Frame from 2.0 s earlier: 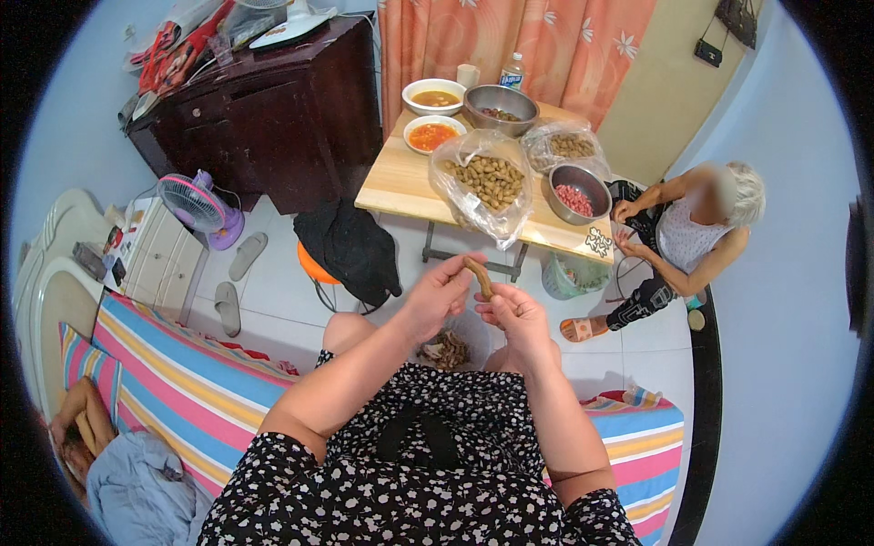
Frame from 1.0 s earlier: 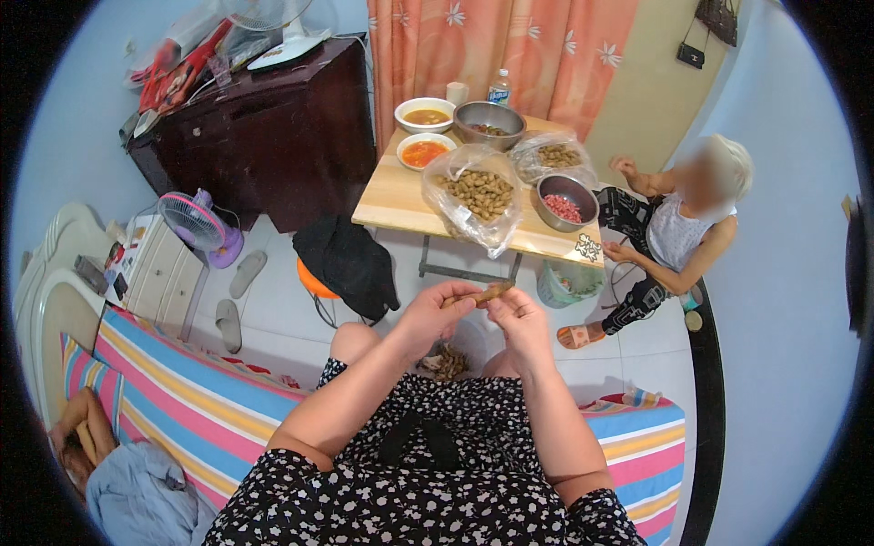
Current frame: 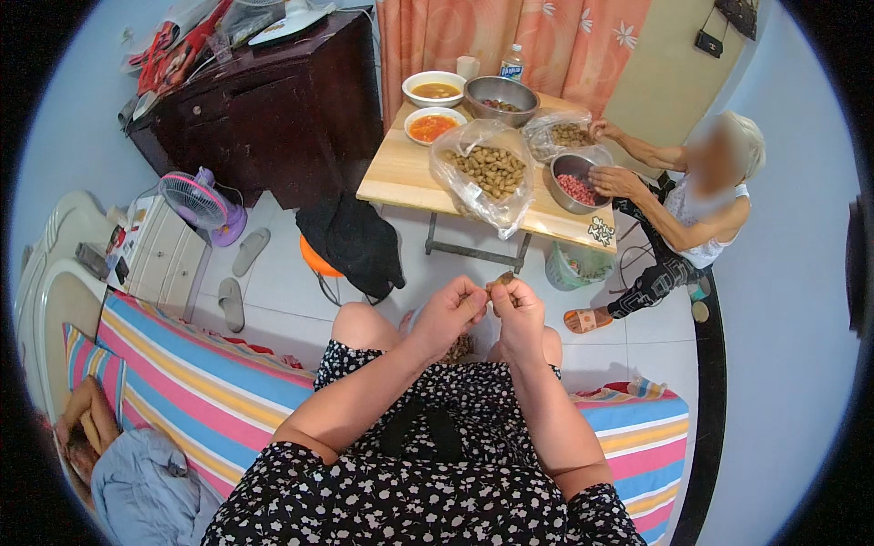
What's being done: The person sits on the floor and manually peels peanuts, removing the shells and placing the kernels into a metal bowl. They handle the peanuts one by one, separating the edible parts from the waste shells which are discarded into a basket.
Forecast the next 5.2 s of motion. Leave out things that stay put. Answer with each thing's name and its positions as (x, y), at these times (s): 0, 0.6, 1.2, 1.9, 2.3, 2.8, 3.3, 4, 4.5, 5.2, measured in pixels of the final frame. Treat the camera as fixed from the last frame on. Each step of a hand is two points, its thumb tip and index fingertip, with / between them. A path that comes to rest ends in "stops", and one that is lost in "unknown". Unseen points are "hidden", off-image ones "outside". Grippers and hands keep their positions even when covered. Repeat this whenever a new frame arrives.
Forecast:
long brown peanut pod: (497, 283) (491, 291) (497, 285) (488, 288) (495, 285) (485, 294) (460, 295) (464, 295) (472, 301) (473, 299)
left hand: (483, 298)/(479, 303) (474, 297)/(472, 289) (482, 294)/(479, 288) (478, 286)/(483, 294) (479, 287)/(481, 289) (471, 305)/(469, 300) (455, 309)/(455, 300) (463, 306)/(466, 307) (466, 311)/(465, 300) (466, 306)/(466, 297)
right hand: (493, 292)/(490, 295) (488, 295)/(485, 285) (493, 290)/(495, 282) (496, 289)/(489, 286) (483, 290)/(488, 282) (481, 303)/(480, 299) (471, 307)/(482, 292) (478, 305)/(475, 297) (477, 306)/(471, 301) (478, 311)/(470, 303)

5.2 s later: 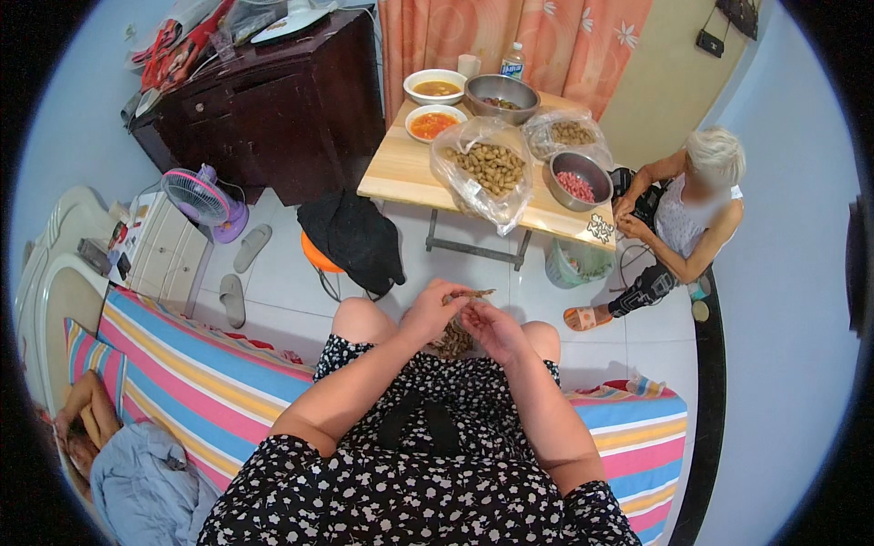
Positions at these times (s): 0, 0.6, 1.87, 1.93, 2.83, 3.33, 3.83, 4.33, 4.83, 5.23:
brown peanut pod: hidden (451, 301) (479, 286) (479, 287) (464, 296) (466, 301) (467, 300) (461, 281) (474, 293) (478, 291)
left hand: (464, 301)/(465, 292) (444, 259)/(458, 261) (468, 285)/(479, 296) (466, 284)/(478, 295) (455, 285)/(464, 296) (460, 286)/(468, 295) (458, 285)/(464, 296) (451, 286)/(464, 282) (465, 292)/(478, 287) (469, 290)/(477, 292)
right hand: (476, 305)/(468, 298) (460, 306)/(454, 288) (488, 290)/(482, 295) (488, 289)/(480, 287) (477, 292)/(470, 298) (477, 291)/(467, 301) (474, 301)/(469, 310) stops

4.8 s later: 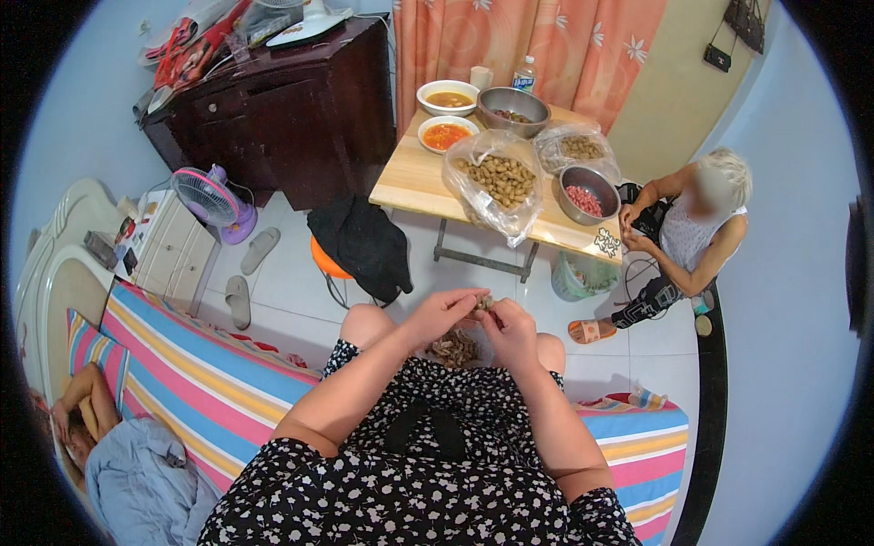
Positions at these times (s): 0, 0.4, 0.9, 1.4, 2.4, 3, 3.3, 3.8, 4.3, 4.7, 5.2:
brown peanut pod: hidden hidden hidden hidden hidden hidden hidden (494, 256) (495, 298) (498, 306) (501, 303)
left hand: (475, 301)/(487, 297) (479, 300)/(486, 302) (471, 298)/(479, 299) (460, 296)/(468, 294) (468, 296)/(471, 287) (509, 183)/(520, 171) (508, 182)/(510, 176) (489, 248)/(500, 266) (483, 305)/(486, 299) (490, 313)/(493, 306) (494, 311)/(493, 317)
right hand: (483, 315)/(483, 300) (486, 311)/(485, 307) (495, 304)/(486, 306) (480, 314)/(479, 309) (502, 303)/(497, 306) (528, 294)/(519, 295) (524, 290)/(516, 291) (513, 269)/(504, 266) (493, 303)/(489, 295) (503, 307)/(499, 305) (508, 302)/(505, 309)

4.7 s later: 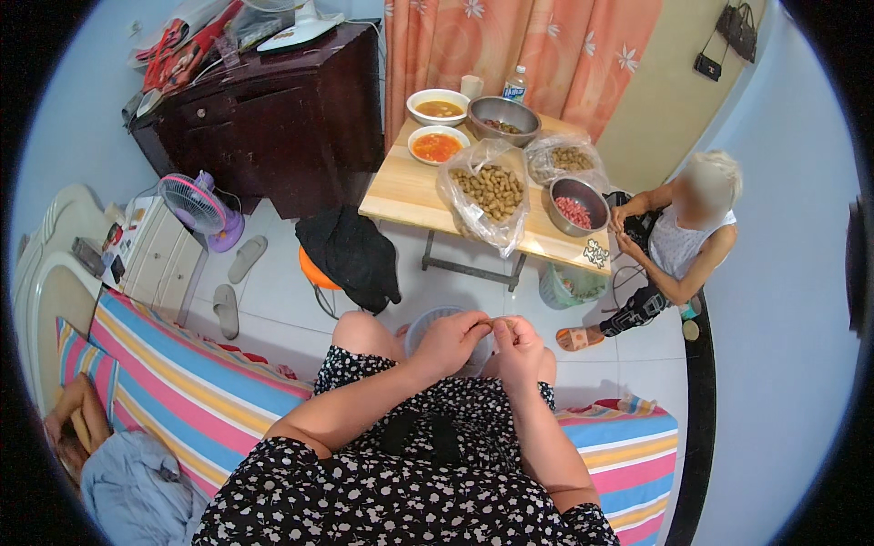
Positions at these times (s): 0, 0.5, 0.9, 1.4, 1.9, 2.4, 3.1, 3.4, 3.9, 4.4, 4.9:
brown peanut pod: (492, 322) (494, 319) (490, 319) (494, 319) (481, 321) (478, 323) (474, 317) (475, 313) hidden hidden hidden
left hand: (485, 329)/(486, 322) (488, 327)/(486, 332) (482, 329)/(484, 313) (479, 324)/(476, 326) (468, 316)/(467, 328) (463, 315)/(458, 320) (467, 312)/(465, 316) (467, 309)/(464, 314) (467, 315)/(461, 317) (467, 307)/(484, 311) (471, 318)/(475, 315)
right hand: (497, 323)/(492, 321) (501, 318)/(498, 324) (493, 322)/(482, 321) (489, 324)/(484, 327) (488, 324)/(487, 333) (484, 330)/(481, 328) (475, 322)/(473, 323) (478, 319)/(480, 320) (487, 325)/(494, 315) (470, 331)/(473, 315) (485, 322)/(487, 319)

